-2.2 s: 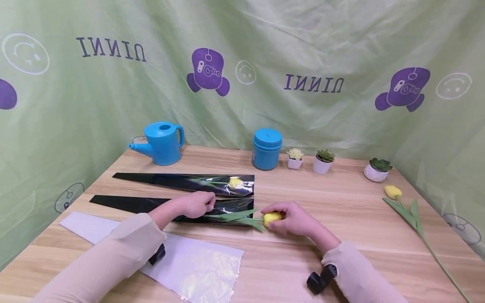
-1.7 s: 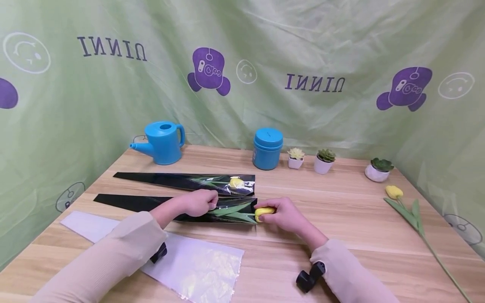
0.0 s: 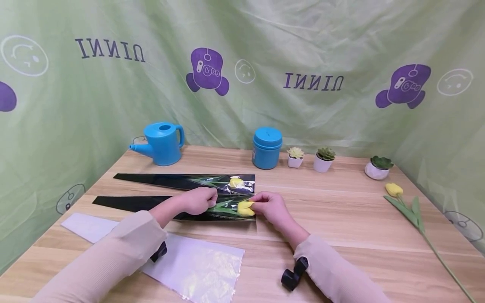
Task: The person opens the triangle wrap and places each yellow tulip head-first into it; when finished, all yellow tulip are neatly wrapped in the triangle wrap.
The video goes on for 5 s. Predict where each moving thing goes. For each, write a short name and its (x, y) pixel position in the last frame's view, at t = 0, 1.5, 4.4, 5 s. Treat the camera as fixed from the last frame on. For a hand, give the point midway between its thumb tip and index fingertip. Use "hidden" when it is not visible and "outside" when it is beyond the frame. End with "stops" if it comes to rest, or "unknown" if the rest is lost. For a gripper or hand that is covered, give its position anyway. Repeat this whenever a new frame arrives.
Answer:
yellow tulip: (421, 230) (421, 230) (418, 219) hidden
left hand: (213, 204) (216, 204) (218, 258) (220, 260)
right hand: (250, 206) (274, 204) (421, 222) unknown

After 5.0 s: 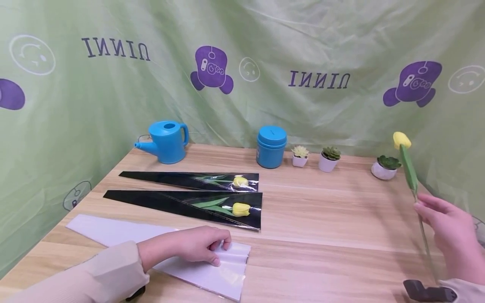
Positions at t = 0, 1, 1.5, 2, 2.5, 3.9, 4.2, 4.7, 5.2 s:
white triangle flower wrap: (180, 254) (188, 251) (188, 249) (189, 246) (186, 246) stops
yellow tulip: hidden hidden (373, 180) (358, 183) (337, 195) (283, 231) (283, 242) (286, 244) (287, 243)
left hand: (223, 259) (235, 254) (235, 251) (235, 247) (237, 240) stops

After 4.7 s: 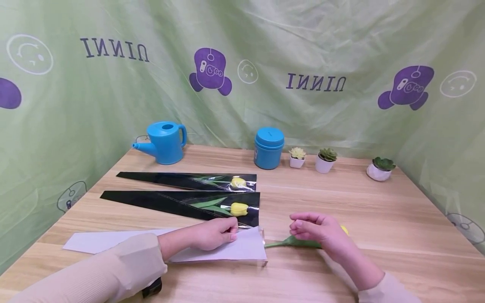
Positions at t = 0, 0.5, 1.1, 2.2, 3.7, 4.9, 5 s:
white triangle flower wrap: (182, 244) (183, 244) (183, 244) (183, 243) (192, 241) (187, 244) (187, 244)
yellow tulip: (284, 243) (284, 243) (284, 243) (268, 242) (269, 237) (264, 236) (264, 236)
right hand: (293, 224) (311, 231) (311, 242) (294, 245) stops

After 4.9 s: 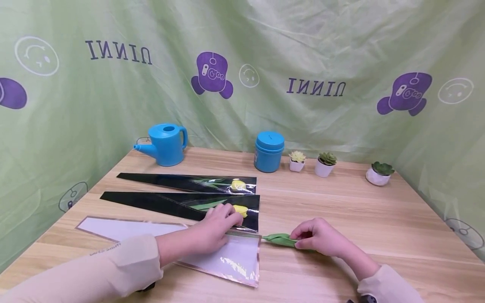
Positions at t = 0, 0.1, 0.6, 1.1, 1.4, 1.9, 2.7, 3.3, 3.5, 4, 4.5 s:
white triangle flower wrap: (186, 245) (186, 245) (186, 243) (178, 250) (177, 248) (177, 242) (177, 239) stops
yellow tulip: (264, 238) (264, 238) (260, 240) (251, 244) (245, 242) (237, 240) (234, 242) (221, 239) (215, 239) (206, 239) (200, 237)
left hand: (234, 234) (234, 238) (242, 248) (242, 249) (243, 246) (241, 242) (240, 237) stops
right hand: (294, 245) (293, 245) (289, 247) (280, 250) (275, 250) (263, 248) (289, 251) (276, 245) (271, 245) (265, 245) (260, 243)

